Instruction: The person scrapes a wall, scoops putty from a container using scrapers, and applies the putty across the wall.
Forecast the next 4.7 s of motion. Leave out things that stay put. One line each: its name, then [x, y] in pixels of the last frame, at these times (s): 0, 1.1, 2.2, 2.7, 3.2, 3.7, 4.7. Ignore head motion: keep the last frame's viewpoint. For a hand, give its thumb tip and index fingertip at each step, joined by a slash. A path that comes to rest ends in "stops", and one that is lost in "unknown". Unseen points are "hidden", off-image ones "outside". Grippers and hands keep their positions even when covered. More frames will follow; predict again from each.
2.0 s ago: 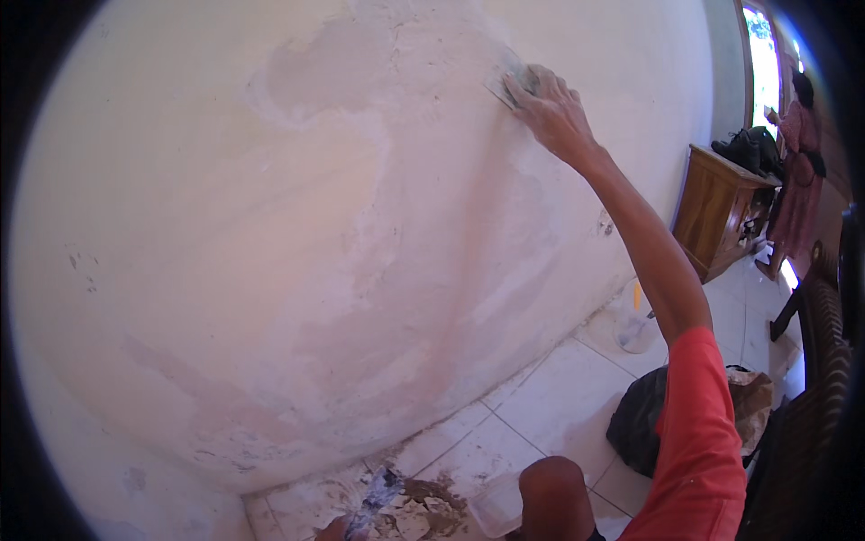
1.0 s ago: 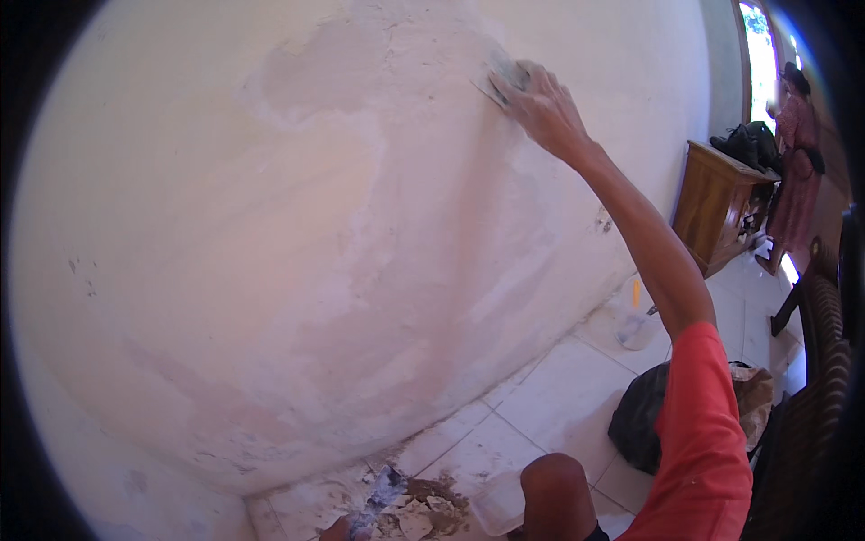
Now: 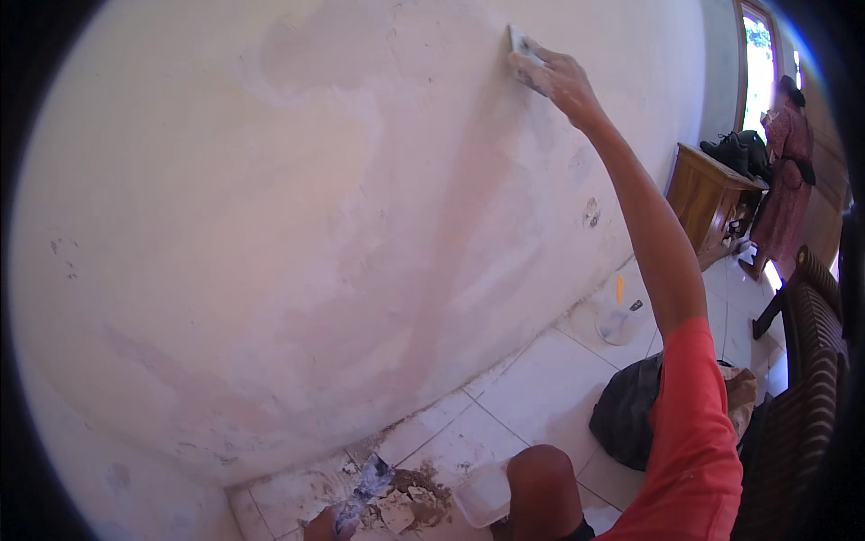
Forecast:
rectangular metal scraper blade: [518, 49] [476, 346] [515, 468] [528, 458] [510, 462] [507, 467] [495, 467]
putty knife with dark handle: [362, 490] [343, 453] [441, 452] [440, 438] [442, 457] [438, 463] [432, 467]
left hand: [350, 523]/[343, 508] [351, 495]/[344, 481] [455, 479]/[442, 471] [449, 468]/[436, 461] [450, 485]/[439, 476] [454, 487]/[441, 484] [451, 488]/[443, 483]
right hand: [516, 67]/[522, 43] [510, 322]/[457, 332] [520, 470]/[521, 457] [530, 459]/[531, 456] [512, 470]/[515, 462] [497, 487]/[498, 482] [488, 484]/[483, 477]

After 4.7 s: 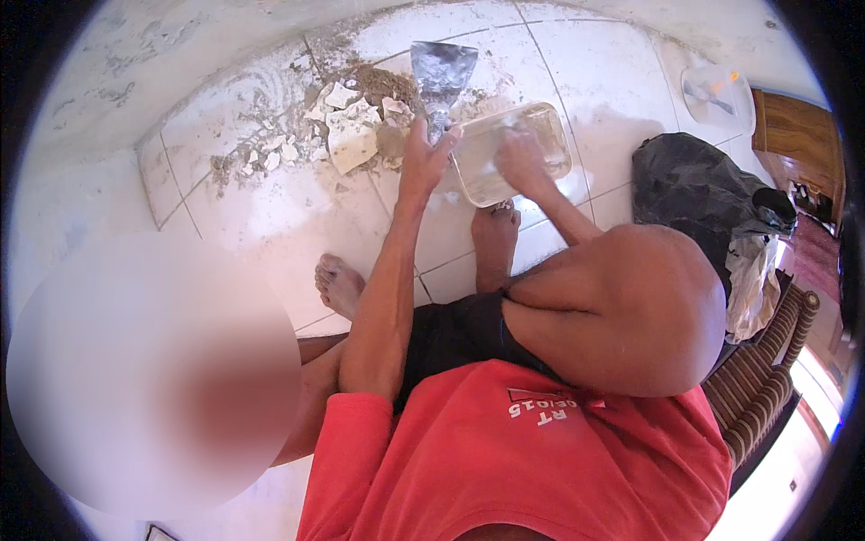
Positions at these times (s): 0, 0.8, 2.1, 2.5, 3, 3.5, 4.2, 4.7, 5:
rectangular metal scraper blade: [516, 131] [466, 155] [444, 156] [480, 156] [489, 144] [563, 129] [605, 144] [619, 143] [605, 160]
putty knife with dark handle: [439, 89] [414, 99] [394, 101] [416, 96] [413, 95] [452, 49] [424, 29] [444, 42] [550, 68]
rectangular plastic putty container: [510, 154] [515, 151] [493, 150] [513, 150] [517, 152] [507, 149] [495, 136] [513, 136] [510, 150]
left hand: [457, 131]/[445, 119] [441, 131]/[423, 113] [433, 133]/[421, 121] [441, 129]/[429, 113] [435, 130]/[428, 117] [452, 94]/[438, 77] [440, 77]/[431, 63] [455, 78]/[439, 64] [503, 91]/[494, 65]
right hand: [497, 149]/[494, 137] [462, 158]/[464, 155] [452, 154]/[453, 142] [481, 167]/[477, 154] [483, 133]/[480, 138] [569, 135]/[558, 124] [626, 154]/[609, 126] [630, 153]/[626, 132] [611, 171]/[609, 153]

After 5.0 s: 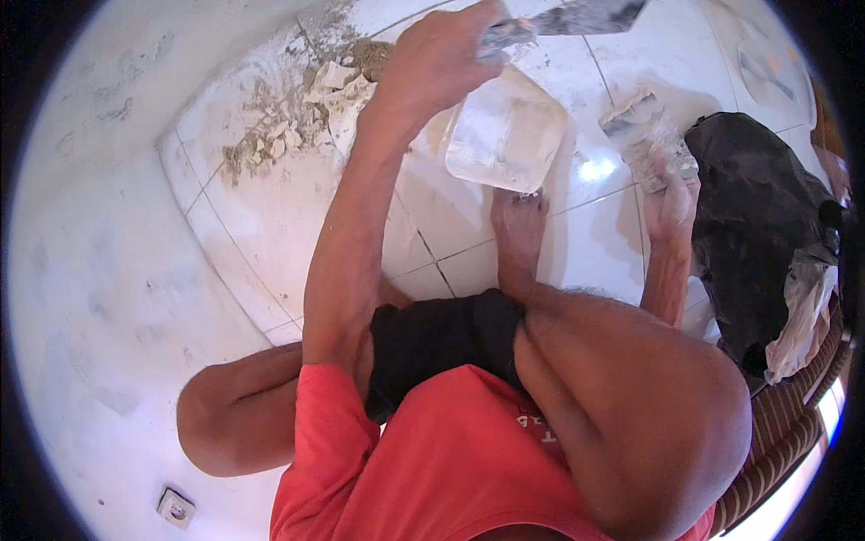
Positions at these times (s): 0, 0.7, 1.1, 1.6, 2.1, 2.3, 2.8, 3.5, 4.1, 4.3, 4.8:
rectangular metal scraper blade: [647, 139] [552, 125] [539, 150] [536, 153] [523, 149] [523, 154] [497, 154] [564, 124] outside outside outside
putty knife with dark handle: [561, 22] [624, 44] [634, 61] [633, 58] [602, 64] [608, 73] [538, 56] [412, 32] [501, 19] [524, 11] [548, 27]
rectangular plastic putty container: [506, 130] [529, 143] [531, 149] [534, 149] [531, 163] [533, 168] [523, 166] [508, 125] [527, 141] stops
left hand: [501, 55]/[489, 24] [563, 56]/[563, 34] [564, 74]/[567, 53] [571, 83]/[572, 53] [571, 114]/[548, 70] [572, 123]/[552, 85] [545, 115]/[525, 84] [437, 74]/[424, 70] [472, 73]/[489, 87] [494, 101]/[509, 109] [500, 128]/[503, 129]
right hand: [655, 154]/[654, 130] [554, 138]/[543, 125] [544, 163]/[538, 154] [540, 157]/[542, 153] [514, 155]/[511, 146] [515, 157]/[501, 138] [492, 147]/[488, 138] [593, 122]/[571, 112] outside outside/[726, 1] outside

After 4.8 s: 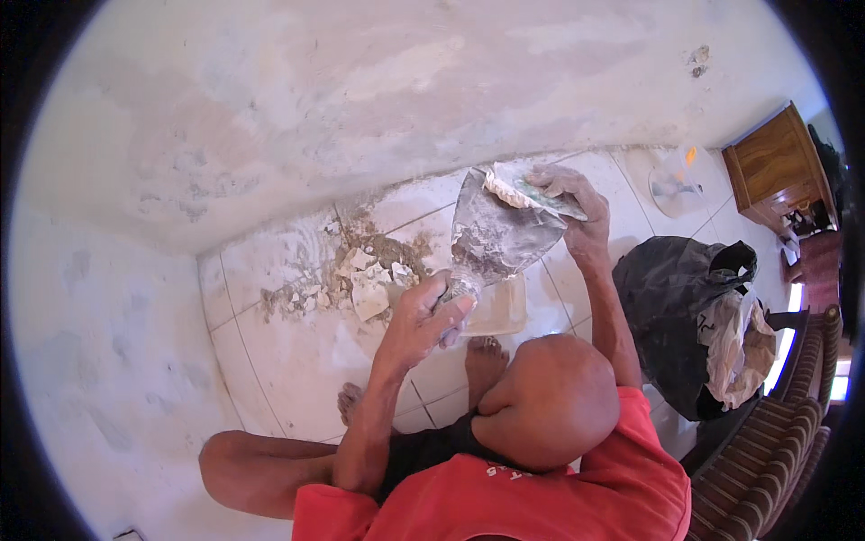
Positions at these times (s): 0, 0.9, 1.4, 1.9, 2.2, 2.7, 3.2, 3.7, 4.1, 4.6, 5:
rectangular metal scraper blade: [531, 192] [544, 234] [553, 222] [536, 214] [523, 167] [666, 56] hidden hidden hidden hidden hidden
putty knife with dark handle: [487, 246] [452, 225] [449, 204] [380, 221] [306, 234] [281, 127] hidden hidden hidden hidden hidden
left hand: [466, 296]/[469, 297] [444, 265]/[435, 237] [412, 239]/[417, 208] [376, 265]/[360, 247] [312, 291]/[297, 267] [277, 192]/[255, 186] unknown
right hand: [547, 194]/[551, 190] [569, 229]/[557, 216] [572, 223]/[549, 207] [562, 217]/[525, 196] [575, 168]/[519, 147] [726, 82]/[644, 25] unknown

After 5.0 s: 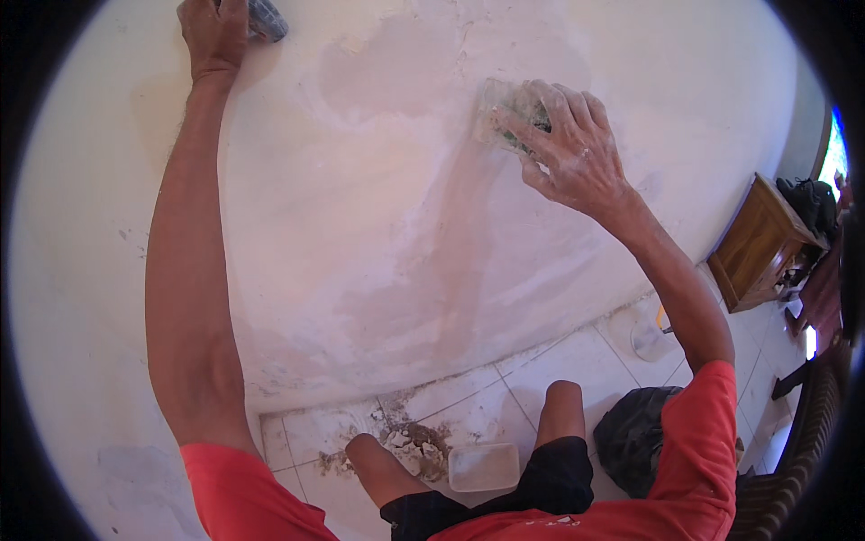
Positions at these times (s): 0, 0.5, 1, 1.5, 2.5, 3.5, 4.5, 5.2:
rectangular metal scraper blade: [514, 115] [514, 115] [525, 117] [538, 120] [587, 104] [504, 124] [498, 150] [540, 107]
putty knife with dark handle: [254, 14] [250, 13] [241, 13] [224, 9] [248, 17] hidden [260, 37] [253, 27]
right hand: [535, 153]/[503, 117] [536, 151]/[503, 113] [544, 150]/[512, 117] [549, 152]/[523, 125] [574, 126]/[594, 90] [489, 150]/[503, 108] [490, 176]/[499, 132] [552, 141]/[535, 106]

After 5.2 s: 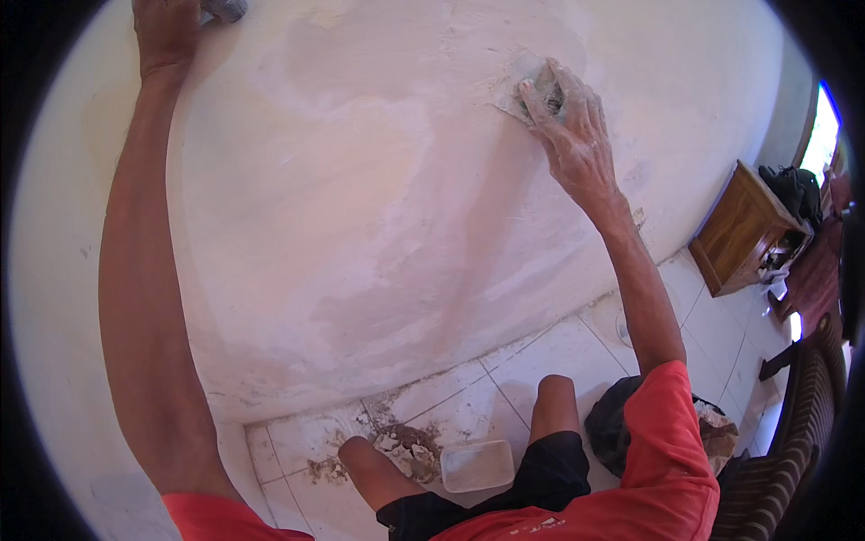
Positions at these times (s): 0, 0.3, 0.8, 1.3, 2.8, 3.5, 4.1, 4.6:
rectangular metal scraper blade: [531, 92] [596, 123] [530, 98] [565, 87] [575, 90] [543, 88] [564, 57] [592, 61]
putty knife with dark handle: [216, 8] outside outside stops
right hand: [543, 129]/[526, 90] [582, 149]/[588, 113] [506, 119]/[539, 82] [538, 104]/[572, 77] [550, 113]/[579, 84] [531, 114]/[550, 74] [562, 91]/[565, 49] [582, 79]/[597, 51]

